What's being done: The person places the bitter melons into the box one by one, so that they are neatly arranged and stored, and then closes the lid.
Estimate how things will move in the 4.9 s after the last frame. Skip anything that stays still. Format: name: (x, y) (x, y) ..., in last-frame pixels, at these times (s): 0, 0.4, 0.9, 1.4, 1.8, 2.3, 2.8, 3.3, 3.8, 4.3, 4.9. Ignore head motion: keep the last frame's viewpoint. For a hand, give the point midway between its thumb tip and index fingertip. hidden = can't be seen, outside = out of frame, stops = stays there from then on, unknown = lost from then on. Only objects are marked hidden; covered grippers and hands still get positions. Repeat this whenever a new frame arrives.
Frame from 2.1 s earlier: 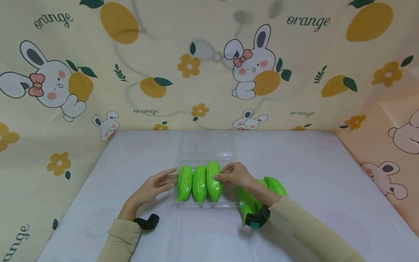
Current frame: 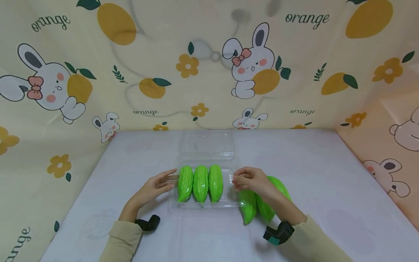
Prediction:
green bitter melon: (281, 191) (281, 191) (281, 191) (281, 191) (281, 191) (279, 196) (280, 195) (281, 194) (282, 191) (279, 190) (267, 191)
right hand: (238, 177) (251, 174) (270, 171) (283, 171) (280, 179) (277, 184) (279, 181) (280, 180) (281, 178) (280, 175) (269, 175)

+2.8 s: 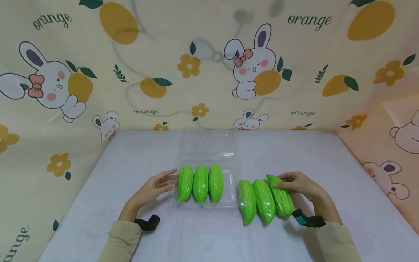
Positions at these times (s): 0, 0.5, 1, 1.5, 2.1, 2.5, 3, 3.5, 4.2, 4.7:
green bitter melon: (281, 196) (282, 196) (283, 192) (279, 192) (268, 192) (260, 191) (250, 190) (244, 186) (237, 183) (234, 181)
right hand: (279, 182) (280, 181) (281, 179) (281, 176) (269, 176) (261, 175) (251, 174) (246, 171) (239, 168) (238, 167)

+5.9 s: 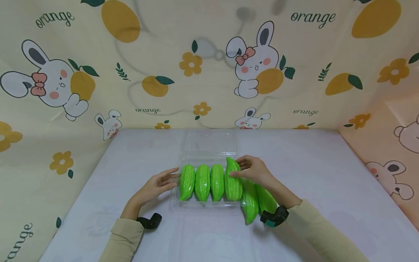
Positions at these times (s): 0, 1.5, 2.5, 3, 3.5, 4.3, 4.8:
right hand: (236, 168) (238, 170) (246, 169) (254, 170) (266, 171) (271, 179) (267, 183)

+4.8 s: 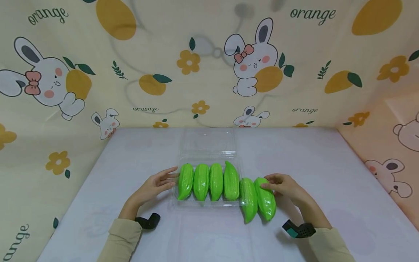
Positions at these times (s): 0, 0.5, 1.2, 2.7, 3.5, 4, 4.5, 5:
green bitter melon: (265, 199) (265, 199) (265, 198) (266, 191) (260, 185) (252, 182) (247, 179) (239, 177)
right hand: (266, 182) (266, 184) (267, 184) (268, 177) (262, 171) (256, 167) (251, 165) (244, 162)

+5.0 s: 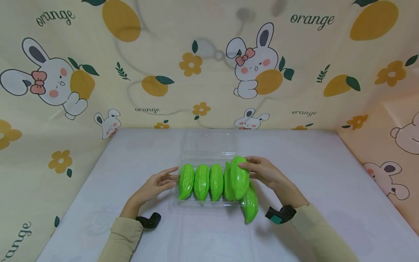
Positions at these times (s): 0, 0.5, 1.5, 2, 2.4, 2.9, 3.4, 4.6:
green bitter melon: (239, 178) (229, 177) (209, 177) (200, 176) (195, 176) stops
right hand: (244, 163) (235, 161) (215, 163) (208, 161) (202, 161) (200, 160) (202, 161) (212, 168)

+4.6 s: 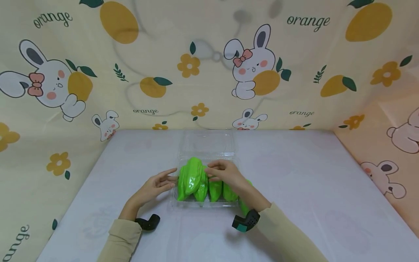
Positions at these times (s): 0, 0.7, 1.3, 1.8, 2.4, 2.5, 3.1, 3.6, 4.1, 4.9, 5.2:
green bitter melon: (215, 187) (215, 187) (215, 187) (215, 187) (215, 187) (215, 187) (215, 187) (215, 187) (215, 187) (224, 184) (227, 185)
green bitter melon: (229, 190) (229, 190) (229, 190) (229, 190) (229, 190) (229, 190) (229, 190) (229, 190) (229, 190) (241, 183) (244, 185)
green bitter melon: (192, 176) (192, 176) (192, 176) (192, 176) (192, 176) (192, 176) (192, 176) (192, 176) (192, 176) (200, 178) (203, 179)
green bitter melon: (246, 203) (246, 203) (246, 203) (246, 203) (248, 199) (248, 199) (248, 198) (249, 199) (253, 195) (266, 187) (266, 188)
clear plastic clamshell box: (206, 182) (206, 182) (206, 182) (206, 182) (206, 182) (206, 182) (206, 182) (206, 182) (206, 182) (214, 183) (217, 184)
left hand: (180, 176) (180, 176) (180, 177) (180, 177) (180, 176) (180, 176) (180, 176) (180, 177) (180, 177) (186, 179) (190, 180)
right hand: (211, 168) (225, 174) (250, 175) (259, 179) (256, 186) (256, 187) (254, 187) (254, 187) (259, 184) (271, 176) (270, 175)

